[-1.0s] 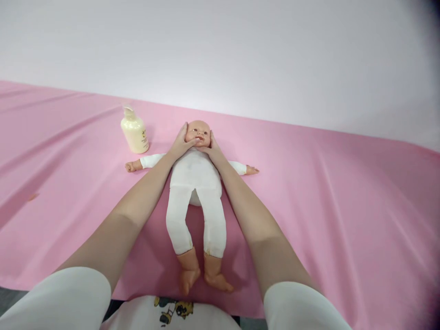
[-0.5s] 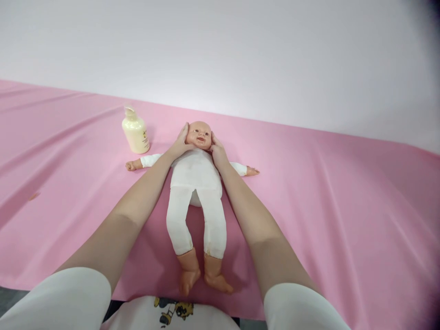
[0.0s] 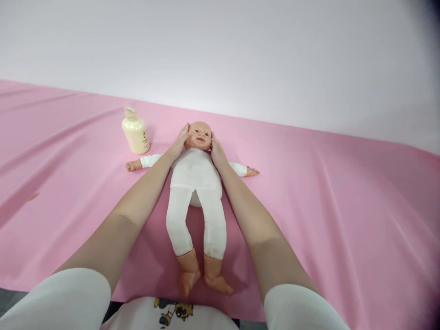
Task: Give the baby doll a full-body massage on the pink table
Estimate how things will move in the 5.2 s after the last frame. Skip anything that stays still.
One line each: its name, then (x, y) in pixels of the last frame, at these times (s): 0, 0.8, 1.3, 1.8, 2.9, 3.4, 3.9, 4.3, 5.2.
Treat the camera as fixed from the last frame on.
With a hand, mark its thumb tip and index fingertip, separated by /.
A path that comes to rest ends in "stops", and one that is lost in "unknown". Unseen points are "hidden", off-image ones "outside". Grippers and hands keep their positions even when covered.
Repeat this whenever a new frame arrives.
left hand: (192, 128)/(193, 123) (185, 131)/(185, 127) (170, 124)/(173, 123) (125, 109)/(131, 108) (235, 114)/(263, 87) (246, 141)/(273, 93) (243, 140)/(258, 116) (242, 148)/(259, 131) (243, 151)/(261, 132)
right hand: (211, 136)/(210, 129) (208, 137)/(212, 132) (212, 145)/(208, 141) (209, 147)/(209, 142) (244, 117)/(222, 86) (250, 116)/(229, 83) (238, 119)/(211, 111) (239, 123)/(206, 122) unknown

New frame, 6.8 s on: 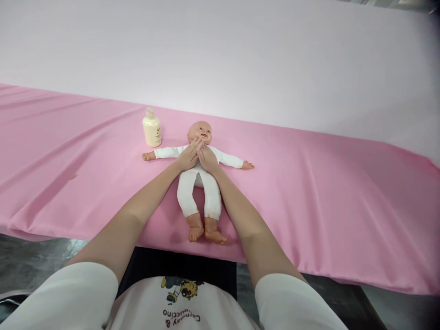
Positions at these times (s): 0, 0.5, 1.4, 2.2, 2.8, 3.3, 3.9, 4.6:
left hand: (201, 154)/(204, 142) (196, 157)/(192, 145) (195, 160)/(197, 150) (197, 159)/(203, 154) (189, 153)/(186, 147) (188, 154)/(187, 148) (199, 165)/(207, 158) (186, 152)/(187, 155)
right hand: (197, 148)/(192, 143) (196, 154)/(200, 144) (205, 159)/(196, 160) (205, 158)/(209, 148) (219, 155)/(223, 151) (198, 174)/(188, 166) (207, 159)/(206, 150) (216, 157)/(217, 165)

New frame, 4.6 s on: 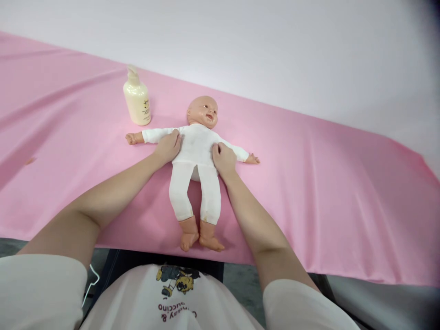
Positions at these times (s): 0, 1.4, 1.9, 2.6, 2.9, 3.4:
left hand: (180, 135)/(180, 138) (183, 138)/(166, 113) unknown
right hand: (215, 143)/(215, 152) (234, 139)/(265, 136) unknown

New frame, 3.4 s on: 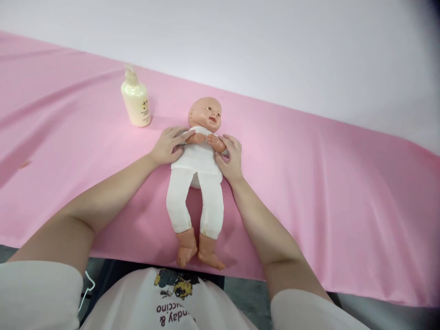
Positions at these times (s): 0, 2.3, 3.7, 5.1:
left hand: (185, 148)/(195, 132) (162, 122)/(147, 106) (175, 130)/(149, 107) (178, 132)/(156, 106)
right hand: (216, 153)/(218, 138) (240, 143)/(259, 132) (232, 145)/(259, 133) (230, 146)/(244, 130)

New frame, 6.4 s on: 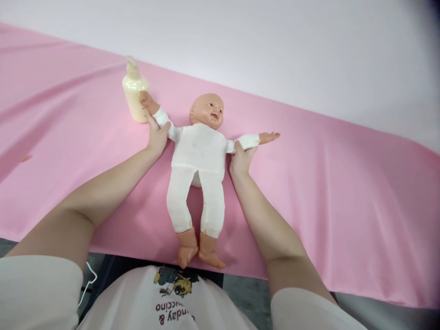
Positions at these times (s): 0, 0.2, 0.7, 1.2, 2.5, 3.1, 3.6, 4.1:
left hand: (172, 123)/(160, 103) (179, 128)/(176, 108) (180, 132)/(178, 112) (178, 130)/(166, 109) (180, 131)/(179, 113) (179, 131)/(174, 114) (182, 130)/(169, 107) (177, 138)/(189, 122)
right hand: (236, 141)/(254, 132) (230, 144)/(237, 131) (227, 144)/(235, 131) (230, 143)/(243, 133) unknown

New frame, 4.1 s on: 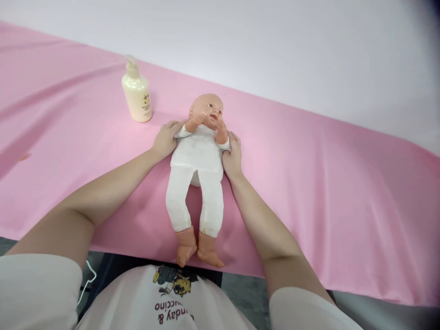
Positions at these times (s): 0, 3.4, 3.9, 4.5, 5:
left hand: (176, 137)/(188, 121) (175, 123)/(160, 97) (180, 130)/(184, 114) (180, 127)/(163, 97) (179, 131)/(189, 122)
right hand: (223, 149)/(223, 132) (235, 142)/(260, 125) (227, 144)/(229, 128) (228, 143)/(243, 124) (226, 147)/(221, 136)

